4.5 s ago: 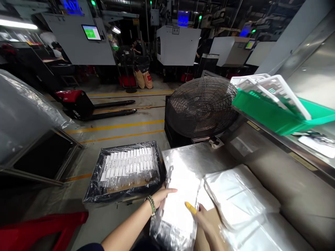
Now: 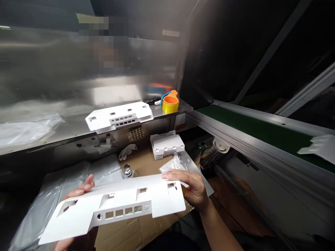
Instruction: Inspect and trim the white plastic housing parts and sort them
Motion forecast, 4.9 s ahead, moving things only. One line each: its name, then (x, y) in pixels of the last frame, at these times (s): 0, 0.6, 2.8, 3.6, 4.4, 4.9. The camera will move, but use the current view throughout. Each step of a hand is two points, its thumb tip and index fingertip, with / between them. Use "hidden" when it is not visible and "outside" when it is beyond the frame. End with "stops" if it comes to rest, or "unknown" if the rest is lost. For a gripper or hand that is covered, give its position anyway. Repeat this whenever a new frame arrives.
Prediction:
white plastic router housing: (118, 206) (101, 228) (56, 248) outside (86, 239) outside
small white wipe: hidden hidden (124, 188) (131, 186) (138, 180) (136, 184)
right hand: (173, 188)/(168, 178) (156, 195)/(148, 188) (120, 194)/(125, 186) (129, 192)/(130, 187) (138, 179)/(138, 184) (134, 187)/(135, 184)

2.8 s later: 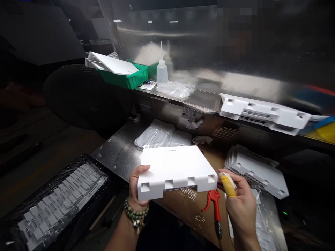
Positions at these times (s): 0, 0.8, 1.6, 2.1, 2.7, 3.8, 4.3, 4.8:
white plastic router housing: (175, 169) (186, 184) (202, 187) (194, 191) (164, 171) (162, 159) (171, 159) (174, 165)
small white wipe: (224, 176) (241, 185) (259, 189) (250, 189) (202, 159) (181, 159) (170, 171) (176, 172)
left hand: (148, 165)/(158, 156) (138, 172)/(165, 164) (180, 188)/(182, 186) (183, 199)/(181, 193) (160, 182)/(159, 173) (157, 173)/(162, 167) (166, 174)/(174, 170) (167, 177)/(175, 174)
right hand: (220, 178)/(222, 174) (240, 188)/(236, 183) (266, 190)/(250, 190) (251, 191)/(243, 186) (204, 161)/(204, 159) (186, 163)/(182, 159) (177, 174)/(173, 173) (183, 175)/(178, 173)

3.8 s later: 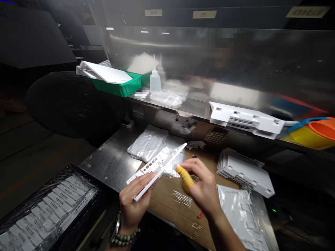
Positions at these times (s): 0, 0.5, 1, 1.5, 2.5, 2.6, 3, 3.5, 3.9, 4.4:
white plastic router housing: (157, 167) (167, 167) (169, 173) (170, 176) (174, 186) (177, 187) (180, 174) (180, 169) (175, 169) (175, 171)
small white wipe: (176, 167) (166, 180) (172, 180) (184, 176) (206, 179) (191, 180) (189, 191) (160, 205) (161, 205) (166, 204)
left hand: (153, 182)/(157, 176) (162, 183)/(169, 179) (163, 186)/(171, 183) (161, 191)/(170, 189) (170, 192)/(173, 187) (172, 196)/(176, 193) (156, 161)/(169, 158) (170, 160)/(177, 153) (167, 160)/(165, 147) (167, 161)/(162, 148)
right hand: (181, 170)/(177, 167) (173, 182)/(169, 182) (178, 183)/(173, 182) (188, 179)/(183, 180) (210, 183)/(205, 177) (196, 185)/(191, 182) (194, 198)/(193, 190) (169, 209)/(164, 203) (169, 209)/(165, 208) (172, 210)/(168, 209)

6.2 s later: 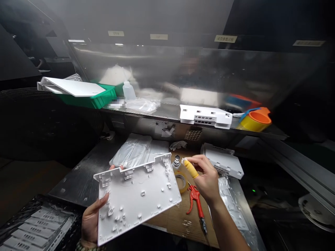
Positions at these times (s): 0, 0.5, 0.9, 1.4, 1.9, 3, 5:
white plastic router housing: (138, 197) (144, 204) (147, 210) (150, 211) (153, 199) outside (169, 218)
red air blow gun: (196, 202) (196, 202) (196, 202) (196, 202) (199, 204) outside (191, 193)
small white wipe: (183, 160) (176, 162) (154, 184) (174, 174) hidden hidden hidden
left hand: (108, 195)/(115, 173) (118, 200)/(121, 178) (153, 197)/(151, 180) (152, 198)/(147, 180) (126, 190)/(131, 173) outside (152, 185)/(152, 195)
right hand: (189, 165)/(185, 161) (183, 165)/(179, 164) (160, 185)/(157, 182) (176, 178)/(174, 176) (199, 196)/(202, 190) outside (191, 215)/(185, 214)

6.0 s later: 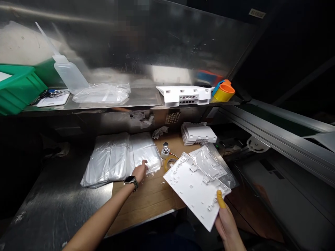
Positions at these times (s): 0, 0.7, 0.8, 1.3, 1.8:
white plastic router housing: (196, 190) (164, 178) (163, 176) (163, 178) (164, 172)
left hand: (150, 168)/(148, 164) (151, 165)/(149, 164) (151, 165)/(149, 164) (149, 164)/(148, 162) (145, 165)/(149, 157)
right hand: (216, 190)/(209, 188) (175, 183)/(173, 181) (170, 182)/(169, 179) (169, 186)/(168, 180) (170, 182)/(167, 178)

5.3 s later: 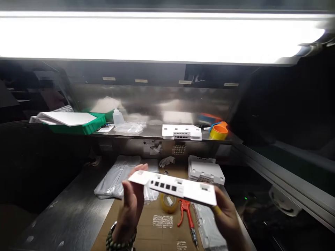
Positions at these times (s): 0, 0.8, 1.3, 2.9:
white plastic router housing: (173, 187) (142, 206) (154, 205) (144, 204)
left hand: (121, 180)/(143, 167) (91, 208)/(102, 186) (107, 222)/(109, 185) (87, 218)/(124, 195)
right hand: (212, 200)/(205, 188) (180, 207)/(176, 197) (189, 200)/(184, 190) (184, 206)/(180, 190)

